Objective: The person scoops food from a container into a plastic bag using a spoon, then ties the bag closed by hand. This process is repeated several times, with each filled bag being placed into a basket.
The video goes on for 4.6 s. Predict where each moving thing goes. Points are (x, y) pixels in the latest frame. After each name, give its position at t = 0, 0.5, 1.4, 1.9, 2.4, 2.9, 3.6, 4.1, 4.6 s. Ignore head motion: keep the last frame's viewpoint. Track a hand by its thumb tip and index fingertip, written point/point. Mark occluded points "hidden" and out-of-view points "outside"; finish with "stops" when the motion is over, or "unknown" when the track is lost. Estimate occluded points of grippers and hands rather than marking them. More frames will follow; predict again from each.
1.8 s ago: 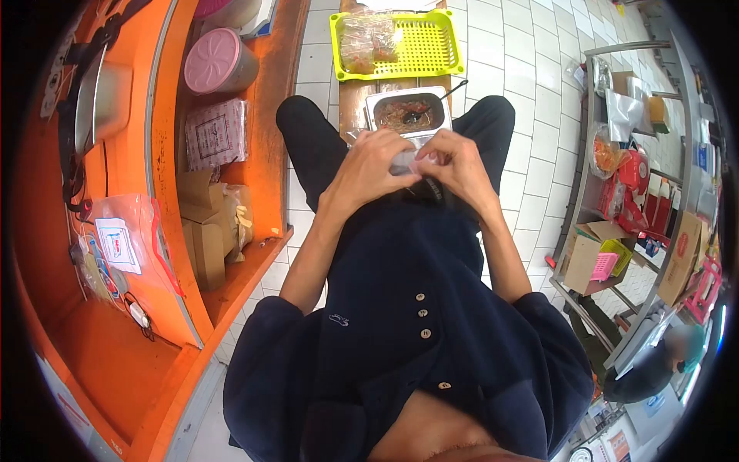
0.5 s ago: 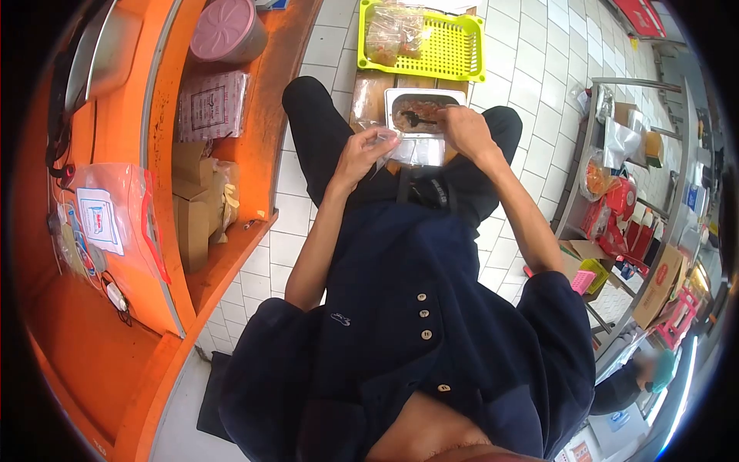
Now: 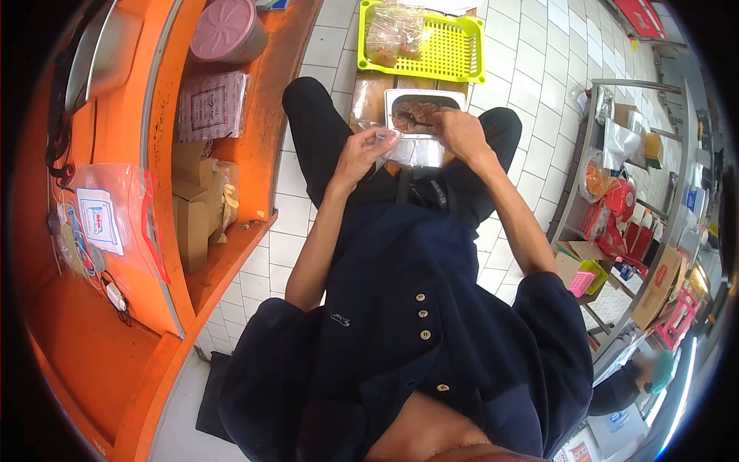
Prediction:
black spoon: (427, 124) (422, 122) (439, 116) (445, 112) (446, 114) (450, 115) (461, 116) (452, 122) hidden
small clear plastic bag: (383, 144) (382, 144) (370, 141) (391, 118) (417, 116) (418, 116) (414, 117) (411, 114) (420, 110)
left hand: (396, 138)/(397, 136) (396, 140)/(396, 137) (393, 143)/(384, 129) (409, 129)/(392, 105) (428, 131)/(426, 102) (433, 130)/(431, 102) (427, 127)/(419, 103) (427, 123)/(418, 99) (432, 124)/(417, 86)
right hand: (441, 123)/(440, 123) (437, 124)/(435, 121) (458, 121)/(454, 122) (464, 114)/(461, 115) (464, 117)/(457, 117) (473, 120)/(471, 116) (493, 125)/(487, 121) (463, 120)/(466, 112) (441, 119)/(440, 110)

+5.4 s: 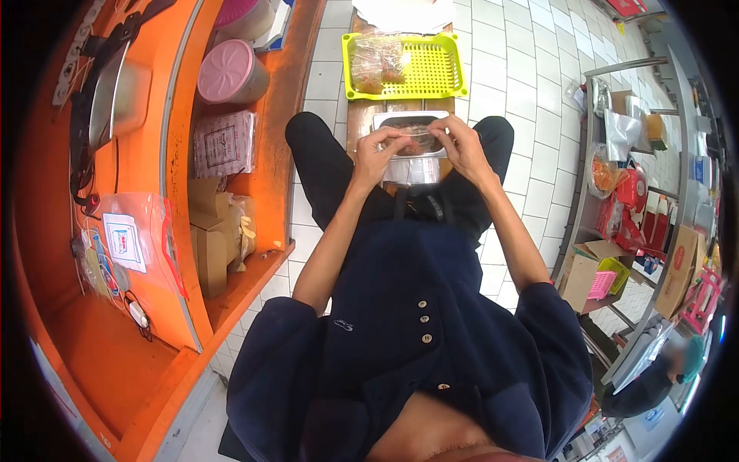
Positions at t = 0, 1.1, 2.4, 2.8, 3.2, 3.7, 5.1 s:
small clear plastic bag: (415, 140) (412, 144) (410, 149) (419, 119) (394, 72) stops
left hand: (411, 143)/(411, 137) (415, 144)/(414, 137) (406, 146)/(408, 140) (373, 139)/(374, 137) (333, 143)/(340, 143) (343, 144)/(352, 149) (429, 178)/(428, 174)
right hand: (436, 136)/(433, 129) (426, 140)/(426, 136) (426, 146)/(424, 142) (437, 109)/(437, 107) (402, 53)/(410, 41) (431, 169)/(443, 171) (433, 179)/(439, 177)

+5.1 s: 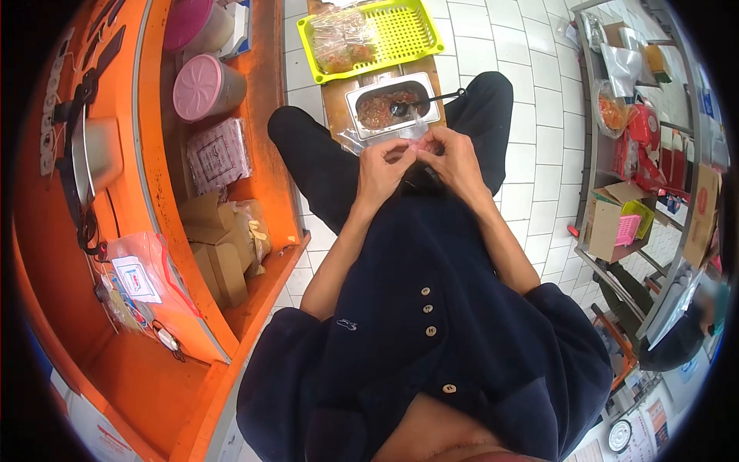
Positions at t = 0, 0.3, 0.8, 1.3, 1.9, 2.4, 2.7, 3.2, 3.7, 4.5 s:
black spoon: (427, 100) (427, 100) (427, 100) (427, 100) (427, 100) (423, 108) (407, 103) (397, 115) (394, 112) (400, 111)
small clear plastic bag: (412, 136) (409, 141) (401, 142) (400, 143) (400, 163) (343, 152) (354, 148) stops
left hand: (415, 148)/(414, 144) (409, 145)/(408, 143) (403, 150)/(393, 154) (399, 139)/(391, 141) (414, 171)/(407, 141) (356, 148)/(346, 133) (364, 146)/(360, 133) (364, 145)/(360, 134) (363, 143)/(359, 133) (367, 148)/(362, 136)
right hand: (419, 149)/(426, 146) (418, 150)/(419, 147) (405, 151)/(411, 158) (415, 145)/(432, 151) (412, 168)/(410, 154) (434, 109)/(442, 100) (423, 110)/(416, 105) (405, 113)/(402, 112) (394, 108)/(392, 108) (410, 105)/(406, 104)

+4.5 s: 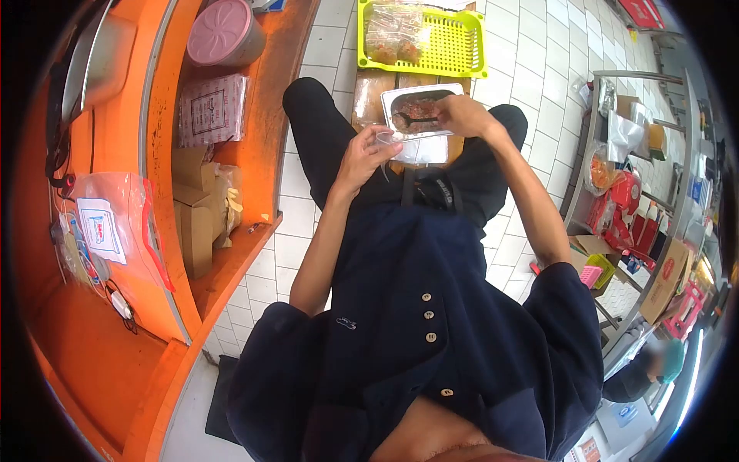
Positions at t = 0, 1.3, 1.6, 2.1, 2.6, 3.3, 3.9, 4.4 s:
black spoon: (425, 119) (453, 116) (452, 122) (453, 112) (452, 116) hidden hidden hidden
small clear plastic bag: (386, 144) (416, 115) (420, 124) (425, 112) (419, 115) (418, 110) (429, 116) (430, 121)
left hand: (402, 148)/(395, 134) (430, 133)/(416, 101) (433, 141)/(429, 109) (441, 129)/(439, 94) (437, 126)/(428, 100) (435, 118)/(417, 89) (421, 116)/(420, 108) (423, 118)/(421, 113)
right hand: (446, 119)/(441, 116) (483, 131)/(475, 130) (490, 127)/(480, 125) (502, 131)/(487, 116) (502, 136)/(488, 122) (430, 128)/(436, 114) (447, 115)/(448, 103) (451, 119)/(451, 112)

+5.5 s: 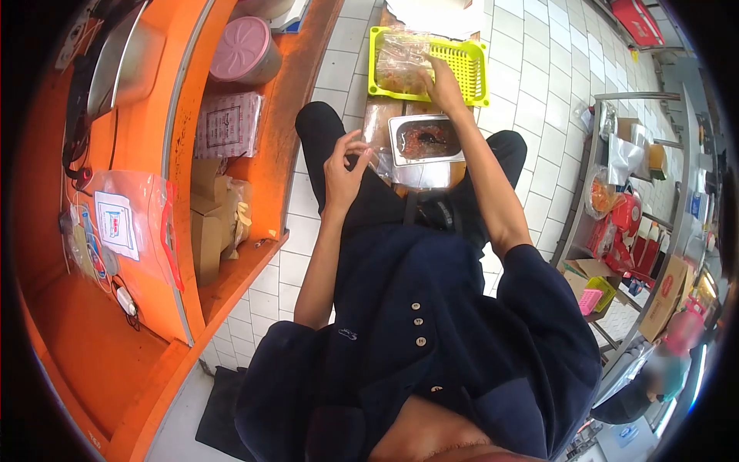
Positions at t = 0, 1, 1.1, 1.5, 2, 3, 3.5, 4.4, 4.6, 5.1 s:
small clear plastic bag: (425, 174) (430, 175) (432, 175) (448, 180) (443, 177) (441, 177) (439, 189) (386, 168) (391, 170) (392, 170)
left hand: (372, 152)/(361, 132) (403, 172)/(399, 176) (410, 175)/(405, 178) (449, 187)/(446, 183) (442, 182)/(443, 180) (441, 166)/(430, 159) (442, 166)/(448, 159) (399, 171)/(393, 156) (401, 171)/(398, 158) (403, 169)/(400, 158)
right hand: (420, 73)/(425, 65) (451, 178)/(453, 172) (453, 181)/(455, 177) (457, 189)/(459, 187) (447, 189)/(450, 188) (458, 176)/(467, 182) (454, 194)/(450, 186) (460, 142)/(463, 138) (464, 143)/(465, 141) (446, 144)/(444, 144)

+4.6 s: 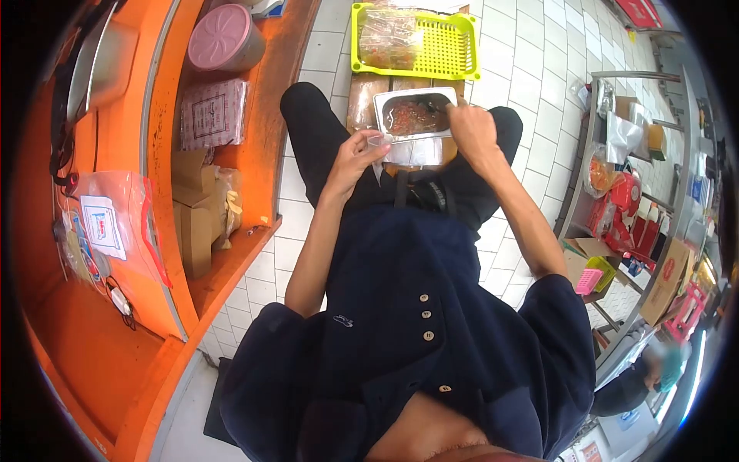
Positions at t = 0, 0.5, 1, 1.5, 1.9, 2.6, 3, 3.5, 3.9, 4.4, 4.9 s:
black spoon: (442, 113) (425, 110) (415, 122) (415, 124) (430, 118) (440, 121) (428, 125) (425, 132) (438, 115) (449, 120) (449, 106)
small clear plastic bag: (378, 148) (378, 148) (379, 148) (383, 149) (380, 150) (373, 142) (369, 141) (363, 141) (371, 127) (405, 123) (428, 117)
left hand: (388, 149)/(384, 136) (389, 146)/(387, 135) (391, 147)/(387, 134) (396, 150)/(390, 138) (394, 152)/(389, 138) (394, 147)/(377, 126) (390, 145)/(374, 126) (379, 144)/(367, 125) (390, 134)/(375, 113) (421, 141)/(413, 111) (431, 130)/(432, 107)
right hand: (455, 117)/(455, 115) (435, 119)/(434, 120) (432, 125)/(433, 127) (438, 122)/(430, 117) (455, 126)/(446, 125) (460, 128)/(454, 128) (448, 127)/(445, 127) (448, 130)/(442, 127) (464, 123)/(454, 122) (475, 122)/(463, 123) (469, 116)/(461, 112)

